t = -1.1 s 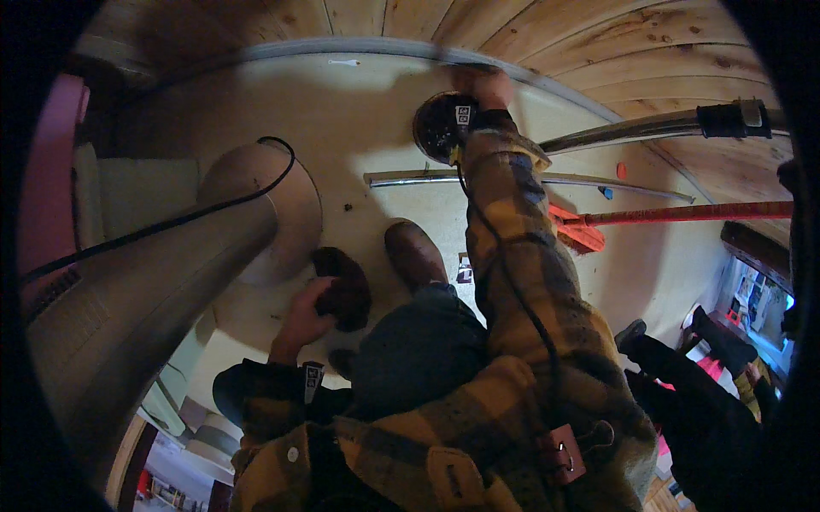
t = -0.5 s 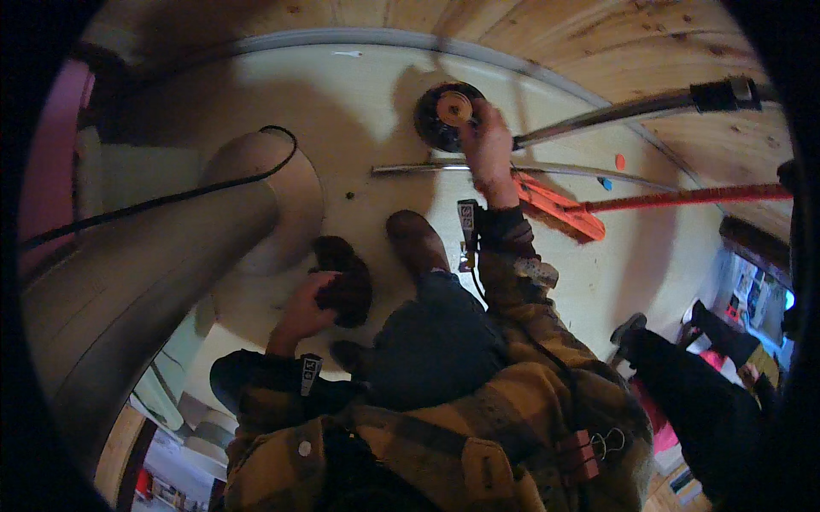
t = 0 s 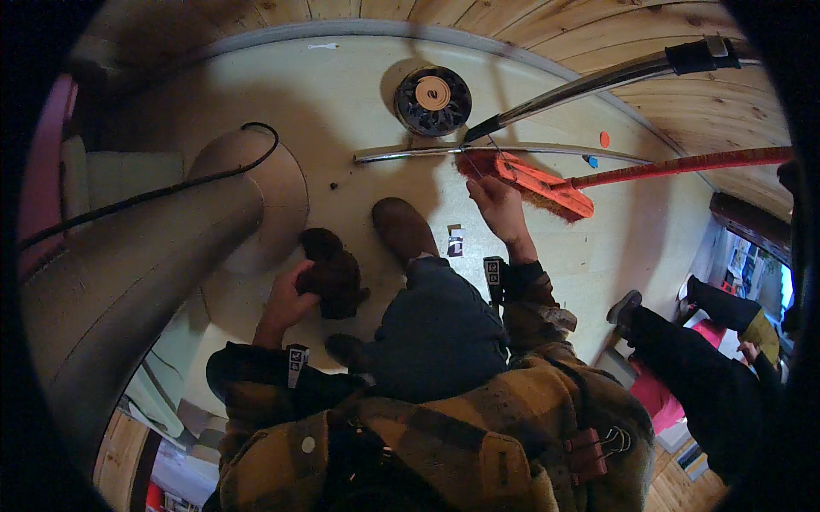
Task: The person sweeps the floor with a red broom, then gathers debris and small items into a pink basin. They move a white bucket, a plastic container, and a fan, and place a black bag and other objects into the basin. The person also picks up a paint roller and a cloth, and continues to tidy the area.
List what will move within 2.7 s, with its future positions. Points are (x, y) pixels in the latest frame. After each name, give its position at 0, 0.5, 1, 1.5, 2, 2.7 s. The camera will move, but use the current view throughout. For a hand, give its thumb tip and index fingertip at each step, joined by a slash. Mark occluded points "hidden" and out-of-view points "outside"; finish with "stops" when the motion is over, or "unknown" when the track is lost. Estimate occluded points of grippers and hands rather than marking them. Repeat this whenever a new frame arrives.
dark brown cloth: (331, 274) (355, 270) (334, 267) (372, 255) (404, 255) (432, 254)
long thin metal rod: (510, 147) (510, 147) (510, 147) (510, 147) (533, 133) hidden
left hand: (318, 297)/(320, 267) (335, 275)/(332, 244) (313, 276)/(308, 245) (354, 277)/(340, 240) (386, 284)/(376, 246) (417, 256)/(413, 230)
right hand: (470, 186)/(476, 192) (535, 258)/(533, 268) (623, 170)/(618, 174) (605, 135)/(604, 139) (644, 153)/(643, 158) unknown

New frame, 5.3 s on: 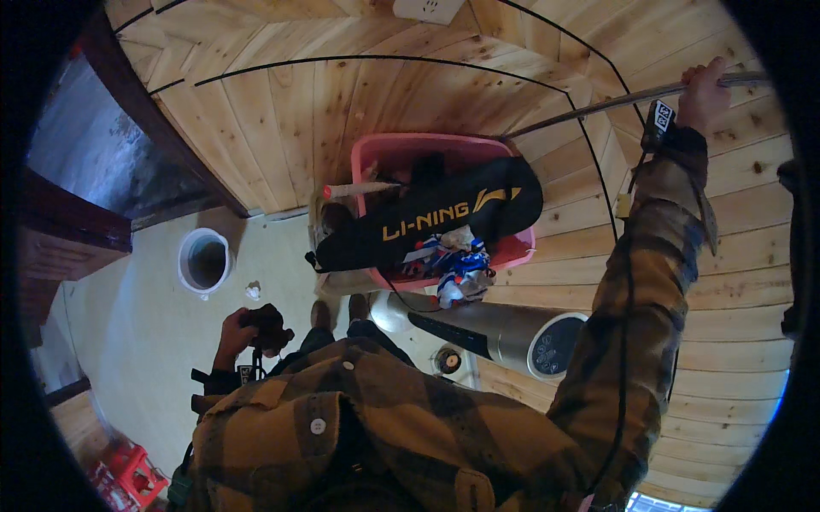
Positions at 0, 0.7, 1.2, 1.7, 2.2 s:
dark brown cloth: (266, 328) (284, 326) (288, 324) (286, 324) (279, 322)
long thin metal rod: (628, 99) (651, 72) (620, 64) (604, 69) (604, 69)
left hand: (254, 332)/(255, 318) (275, 329)/(269, 321) (282, 327)/(274, 315) (274, 327)/(272, 318) (264, 324)/(264, 314)
right hand: (716, 60)/(702, 64) (617, 71)/(625, 71) (578, 92)/(585, 99) (579, 95)/(588, 104) (509, 132)/(507, 136)

